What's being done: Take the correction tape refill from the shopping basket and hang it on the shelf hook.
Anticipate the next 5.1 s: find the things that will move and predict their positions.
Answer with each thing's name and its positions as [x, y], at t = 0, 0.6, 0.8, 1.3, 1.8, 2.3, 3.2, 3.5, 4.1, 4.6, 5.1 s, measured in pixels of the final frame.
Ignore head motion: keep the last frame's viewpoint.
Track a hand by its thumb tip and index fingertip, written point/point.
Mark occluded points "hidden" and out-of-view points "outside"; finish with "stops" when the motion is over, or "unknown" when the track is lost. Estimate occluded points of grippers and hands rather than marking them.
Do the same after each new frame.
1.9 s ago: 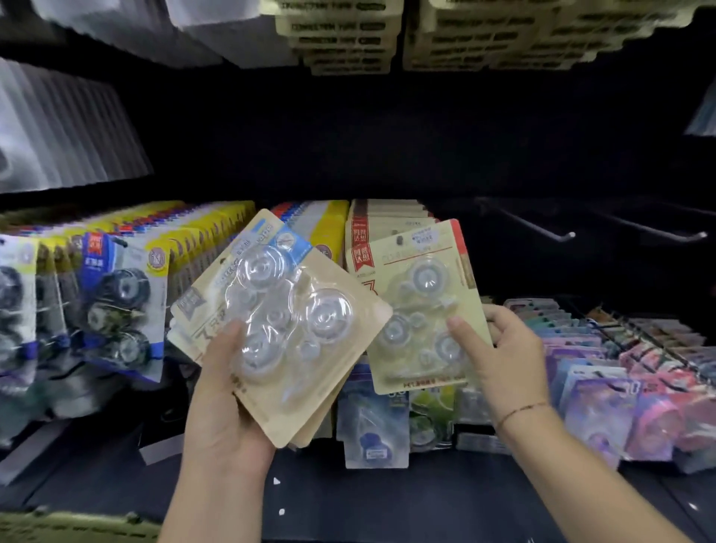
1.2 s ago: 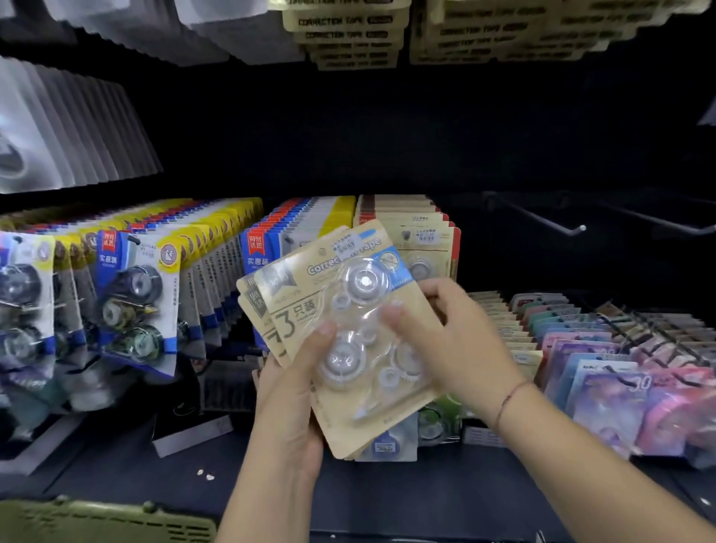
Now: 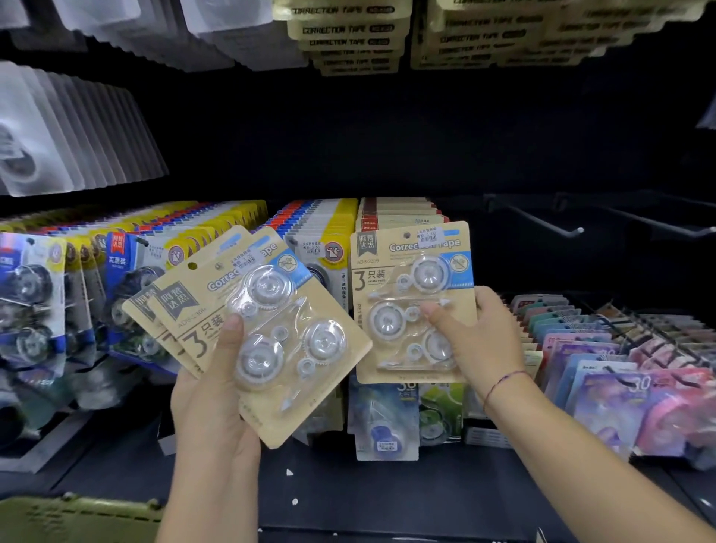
tan and blue correction tape pack: [414, 303] [413, 298] [409, 291] [430, 274] hidden hidden hidden hidden hidden hidden hidden
tan and blue correction tape pack: [266, 334] [276, 337] [309, 339] [362, 341] [414, 302] [411, 296] hidden hidden hidden hidden hidden
tan and blue correction tape pack: [151, 316] [167, 317] [209, 313] [272, 312] [251, 341] [255, 335] [419, 299] [418, 305] [407, 298] stops
left hand: [240, 316]/[221, 301] [247, 317]/[232, 300] [281, 318]/[265, 302] [322, 321]/[318, 312] [212, 336]/[224, 339] [212, 329]/[223, 334] [331, 263]/[294, 226] [341, 272]/[307, 228] [340, 268]/[307, 227] [527, 508]/[490, 464] outside
right hand: [423, 299]/[442, 299] [423, 299]/[436, 301] [431, 299]/[448, 304] [372, 341]/[411, 324] [428, 296]/[448, 292] [421, 304]/[440, 306] [433, 291]/[446, 297] [430, 298]/[440, 303] [431, 312]/[447, 329] outside outside

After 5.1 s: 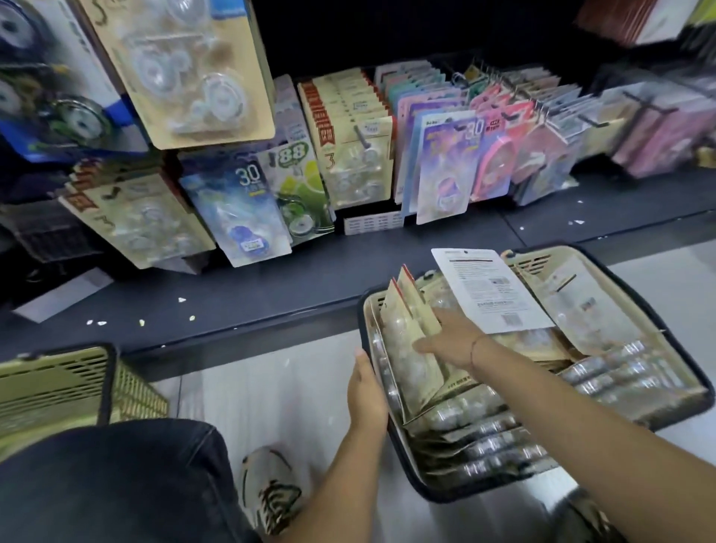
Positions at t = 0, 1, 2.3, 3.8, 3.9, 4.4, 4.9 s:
blue correction tape pack with white back: [490, 289] [491, 282] [356, 238] outside stops
cream and red correction tape pack: [405, 345] [368, 331] [289, 283] outside outside outside outside
cream and red correction tape pack: [423, 313] [406, 282] hidden outside outside outside outside
left hand: [358, 349]/[382, 354] [352, 316]/[353, 316] [327, 237]/[334, 234] outside outside [180, 1]/[211, 30] outside
right hand: [414, 344]/[414, 326] [458, 317]/[498, 279] [387, 245]/[403, 242] [87, 103]/[121, 126] [76, 34]/[101, 68] [280, 29]/[319, 41] [417, 17]/[435, 25]

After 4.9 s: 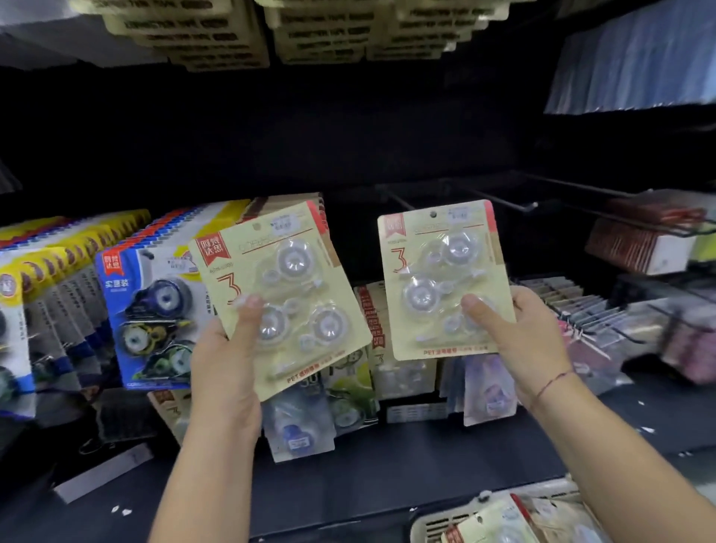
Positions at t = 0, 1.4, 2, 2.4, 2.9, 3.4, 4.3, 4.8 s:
cream and red correction tape pack: [446, 280] [371, 211] [371, 211] [371, 211] hidden hidden hidden hidden
cream and red correction tape pack: [282, 300] [356, 302] [439, 276] [397, 243] [385, 225] [391, 269] stops
tan and blue correction tape pack: hidden hidden hidden hidden hidden hidden outside [479, 541]
left hand: [257, 292]/[257, 284] [343, 307]/[346, 296] [322, 254]/[284, 220] [319, 253]/[287, 227] [320, 255]/[289, 228] [333, 276]/[288, 244] outside [454, 525]/[467, 537]
right hand: [461, 298]/[474, 299] [375, 295]/[379, 290] [454, 262]/[464, 266] [408, 230]/[418, 240] [392, 222]/[412, 235] [482, 369]/[488, 354] outside [527, 505]/[509, 519]

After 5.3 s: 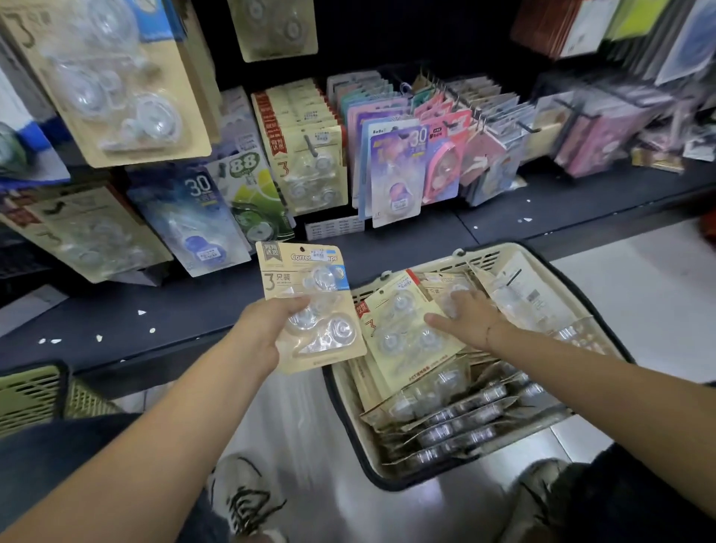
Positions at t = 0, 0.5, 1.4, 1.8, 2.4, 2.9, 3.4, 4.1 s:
tan and blue correction tape pack: [310, 305] [298, 314] [358, 274] [346, 250] hidden hidden hidden hidden
cream and red correction tape pack: [405, 330] [392, 337] [324, 314] [313, 300] [313, 350] [300, 348] [285, 329] [318, 365]
cream and red correction tape pack: hidden hidden [401, 341] [465, 286] [349, 303] [331, 296] [302, 275] [359, 323]
tan and blue correction tape pack: [459, 293] [459, 293] [459, 293] [459, 293] [459, 293] [459, 293] [449, 319] [439, 294]
tan and blue correction tape pack: hidden hidden hidden hidden hidden hidden [470, 374] [469, 332]
tan and blue correction tape pack: hidden hidden hidden hidden hidden hidden [492, 392] [479, 381]
left hand: [310, 304]/[306, 299] [298, 311]/[292, 301] [334, 292]/[321, 295] [322, 274]/[306, 287] [348, 285]/[338, 285] [333, 277]/[323, 276] [302, 253]/[295, 250] [355, 302]/[346, 302]
right hand: [424, 318]/[453, 294] [408, 343]/[429, 329] [428, 385]/[424, 380] [490, 260]/[499, 262] [441, 358]/[443, 354] [438, 415]/[434, 393] [473, 314]/[481, 299] [462, 296]/[459, 286]

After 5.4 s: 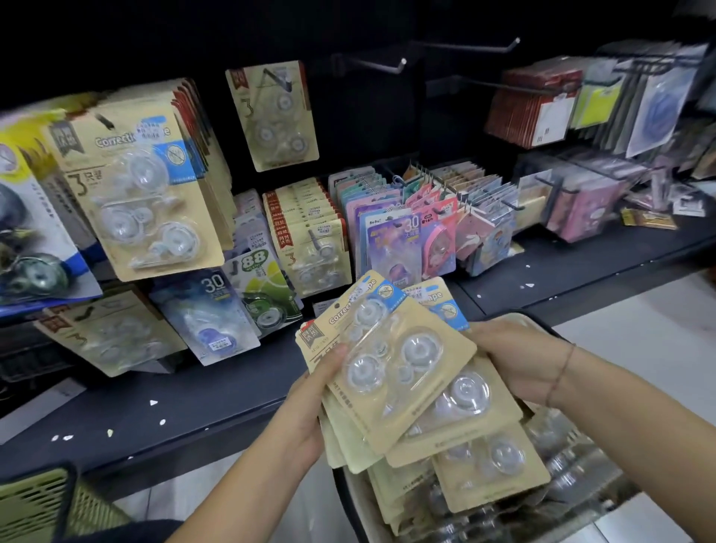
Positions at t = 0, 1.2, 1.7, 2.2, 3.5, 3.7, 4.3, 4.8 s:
cream and red correction tape pack: [333, 446] [184, 319] [186, 316] [192, 308] [151, 313] [153, 314] [169, 309] [176, 302]
cream and red correction tape pack: [352, 442] [178, 298] [178, 296] [179, 287] [113, 209] [103, 210] [130, 206] [143, 200]
tan and blue correction tape pack: [386, 358] [152, 189] [164, 194] [171, 187] [310, 140] [311, 145] [289, 132] [272, 112]
tan and blue correction tape pack: [459, 386] [325, 135] [273, 106] [249, 94] [192, 91] [192, 91] [192, 91] hidden
left hand: [350, 351]/[360, 350] [140, 204]/[157, 187] [145, 217]/[159, 194] [159, 213]/[166, 191] [118, 209]/[97, 195] [107, 211]/[81, 198] [129, 209]/[114, 193] [150, 204]/[128, 191]
right hand: [438, 334]/[425, 346] [343, 127]/[340, 135] [298, 112]/[309, 131] [272, 91]/[280, 100] [336, 142]/[344, 149] [340, 149]/[347, 154] [312, 136]/[320, 150] [288, 128]/[317, 136]

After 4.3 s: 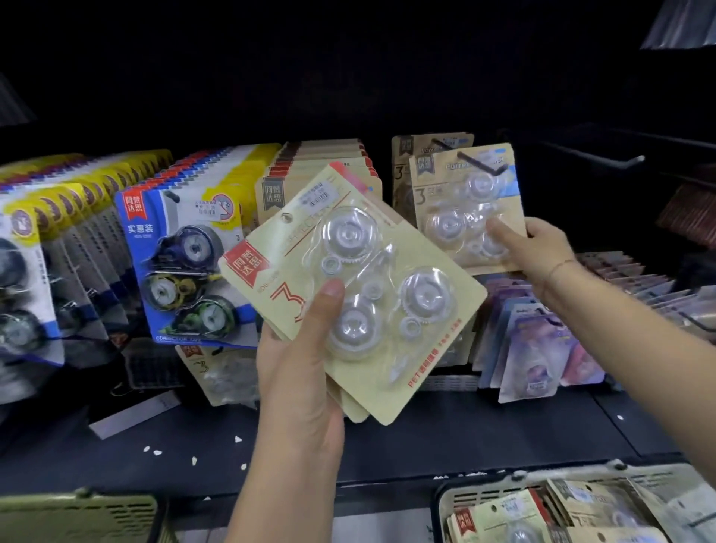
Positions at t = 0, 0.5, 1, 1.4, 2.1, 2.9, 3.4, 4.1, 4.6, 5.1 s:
tan and blue correction tape pack: hidden hidden hidden [288, 294] [231, 284] [271, 275] [295, 279] [326, 305] [350, 307] [371, 304]
cream and red correction tape pack: [352, 409] [359, 400] [294, 286] [382, 326] [348, 292] [370, 291] [395, 307] [524, 250] [485, 235] [442, 191]
cream and red correction tape pack: [354, 293] [362, 286] [405, 320] [512, 265] [512, 242] [441, 188] [433, 178] [433, 178] [433, 178] hidden
tan and blue correction tape pack: [468, 209] [436, 182] [448, 158] [448, 158] [448, 158] hidden hidden hidden hidden hidden
left hand: [343, 291]/[315, 261] [362, 287]/[323, 258] [397, 301]/[361, 275] [370, 313]/[359, 289] [324, 291]/[306, 264] [358, 293]/[339, 268] [383, 302]/[357, 276] [286, 293]/[298, 279] [310, 292]/[315, 278] [338, 291]/[338, 277]
right hand: [487, 216]/[492, 231] [450, 199]/[471, 209] [429, 328]/[467, 290] [539, 259]/[527, 258] [537, 237]/[536, 236] [449, 185]/[482, 204] [428, 300]/[440, 285] [550, 239]/[558, 246] [514, 229]/[514, 235] [458, 191]/[477, 198]

